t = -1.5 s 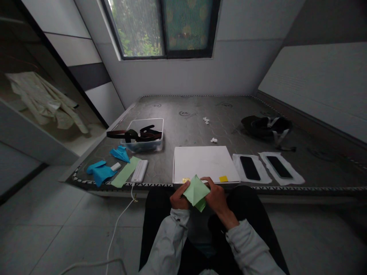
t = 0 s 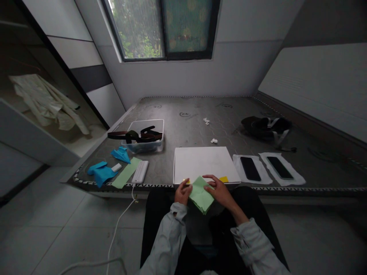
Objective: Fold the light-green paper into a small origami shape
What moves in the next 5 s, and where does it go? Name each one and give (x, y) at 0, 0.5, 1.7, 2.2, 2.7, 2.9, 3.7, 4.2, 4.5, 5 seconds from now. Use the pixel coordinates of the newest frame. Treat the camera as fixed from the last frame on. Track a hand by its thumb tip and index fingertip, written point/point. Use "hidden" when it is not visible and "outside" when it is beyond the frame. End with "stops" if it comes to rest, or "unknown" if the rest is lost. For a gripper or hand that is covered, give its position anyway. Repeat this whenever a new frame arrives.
light-green origami paper: (201, 195) (198, 191) (205, 198) (206, 192) (204, 199) (204, 198) (195, 186) (196, 191) (196, 191) (200, 195)
left hand: (190, 185)/(191, 181) (191, 185)/(190, 185) (197, 190)/(197, 185) (201, 198)/(198, 186) (198, 190)/(193, 185) (197, 190)/(192, 186) (194, 190)/(197, 188) (192, 187)/(194, 191) unknown
right hand: (204, 187)/(203, 177) (205, 199)/(202, 190) (205, 190)/(204, 193) (207, 184)/(207, 189) (202, 192)/(201, 192) (202, 189)/(202, 190) (202, 185)/(202, 180) (206, 192)/(201, 187) (205, 196)/(200, 191) (205, 188)/(204, 178)

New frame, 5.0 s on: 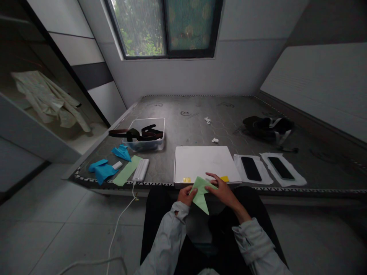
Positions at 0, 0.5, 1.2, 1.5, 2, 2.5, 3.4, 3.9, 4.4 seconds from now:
light-green origami paper: (200, 194) (204, 188) (202, 190) (202, 188) (194, 188) (193, 185) (193, 183) (192, 188) (195, 191)
left hand: (198, 189)/(198, 187) (201, 197)/(198, 183) (198, 189)/(193, 182) (202, 193)/(200, 189) (193, 185)/(195, 189) (191, 184)/(193, 189) (196, 188)/(194, 182) (195, 191)/(193, 181) (190, 190)/(192, 184)
right hand: (206, 187)/(205, 177) (208, 181)/(208, 187) (203, 182)/(204, 191) (205, 178)/(206, 186) (200, 185)/(196, 180) (195, 193)/(193, 179) (198, 189)/(193, 178) (197, 190)/(192, 177) (202, 194)/(192, 180)

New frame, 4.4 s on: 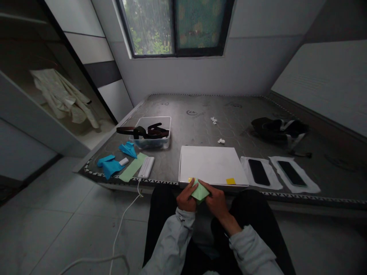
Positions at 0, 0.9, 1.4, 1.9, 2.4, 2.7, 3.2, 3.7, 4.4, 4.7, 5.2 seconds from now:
light-green origami paper: (200, 192) (201, 192) (201, 192) (204, 194) (207, 193) (203, 188) (203, 191) (203, 195) (206, 197) (206, 193) (202, 186)
left hand: (195, 190)/(197, 184) (194, 190)/(199, 188) (196, 189)/(200, 186) (198, 191)/(202, 193) (202, 192)/(205, 187) (198, 190)/(200, 182) (199, 187)/(201, 184) (199, 186)/(196, 182) (200, 186)/(203, 188) (203, 188)/(200, 187) (200, 184)/(199, 186)
right hand: (207, 196)/(197, 180) (205, 198)/(201, 184) (207, 188)/(201, 188) (207, 186)/(205, 178) (209, 183)/(212, 182) (209, 191)/(204, 181) (206, 188)/(202, 185) (205, 186)/(203, 182) (205, 186)/(205, 186) (208, 186)/(207, 184) (208, 185)/(206, 188)

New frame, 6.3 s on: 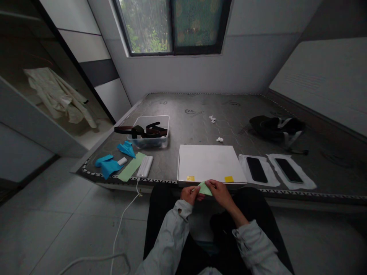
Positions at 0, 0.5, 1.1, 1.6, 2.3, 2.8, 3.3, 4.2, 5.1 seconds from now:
light-green origami paper: (204, 189) (204, 188) (201, 185) (200, 185) (200, 186) (200, 186) (200, 185) (198, 189) (198, 184)
left hand: (201, 186)/(203, 191) (201, 188)/(200, 181) (200, 186)/(199, 181) (201, 185)/(199, 182) (196, 188)/(198, 185) (196, 186)/(197, 182) (205, 190)/(203, 190) (200, 189)/(198, 181) (190, 185)/(193, 179)
right hand: (205, 182)/(205, 189) (204, 183)/(204, 182) (200, 190)/(201, 183) (200, 190)/(201, 183) (207, 189)/(200, 185) (202, 188)/(203, 181) (203, 186)/(202, 184) (202, 186)/(198, 186) (209, 178)/(204, 178)

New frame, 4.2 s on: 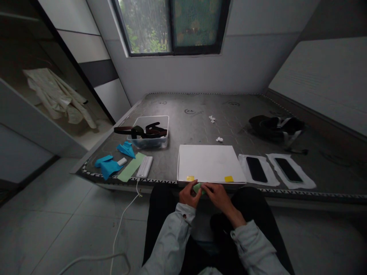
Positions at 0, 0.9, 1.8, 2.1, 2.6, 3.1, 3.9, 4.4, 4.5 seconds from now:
light-green origami paper: (198, 189) (199, 184) (201, 186) (203, 186) (204, 186) (205, 185) (202, 187) (203, 183) (203, 183)
left hand: (201, 189)/(198, 181) (190, 185)/(193, 179) (196, 185)/(197, 182) (197, 186)/(200, 182) (199, 189)/(199, 188) (197, 188)/(200, 188) (198, 186)/(198, 184) (200, 187)/(193, 179) (199, 186)/(192, 177)
right hand: (202, 187)/(198, 186) (209, 179)/(205, 178) (205, 182)/(206, 181) (206, 182)/(207, 182) (207, 181)/(209, 182) (207, 180)/(211, 183) (203, 184)/(203, 181) (207, 180)/(206, 179) (207, 180)/(206, 180)

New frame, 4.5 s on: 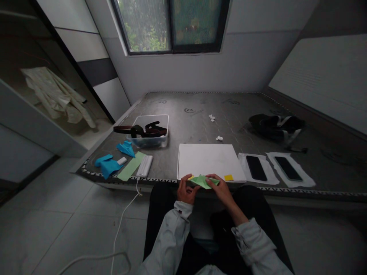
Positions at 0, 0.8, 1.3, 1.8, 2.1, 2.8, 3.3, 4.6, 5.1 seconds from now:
light-green origami paper: (202, 182) (206, 182) (201, 182) (200, 182) (200, 182) (199, 182) (216, 161) (224, 157) (216, 158)
left hand: (198, 185)/(191, 176) (199, 187)/(201, 182) (196, 183)/(197, 183) (200, 185)/(198, 183) (196, 180)/(196, 185) (186, 176)/(190, 181) (188, 179)/(190, 179) (193, 181)/(195, 184) (193, 180)/(195, 184)
right hand: (206, 179)/(206, 178) (208, 177)/(207, 178) (204, 182)/(201, 178) (202, 182)/(202, 183) (207, 175)/(203, 183) (210, 174)/(208, 181) (230, 163)/(226, 162) (243, 162)/(244, 157) (226, 164)/(221, 161)

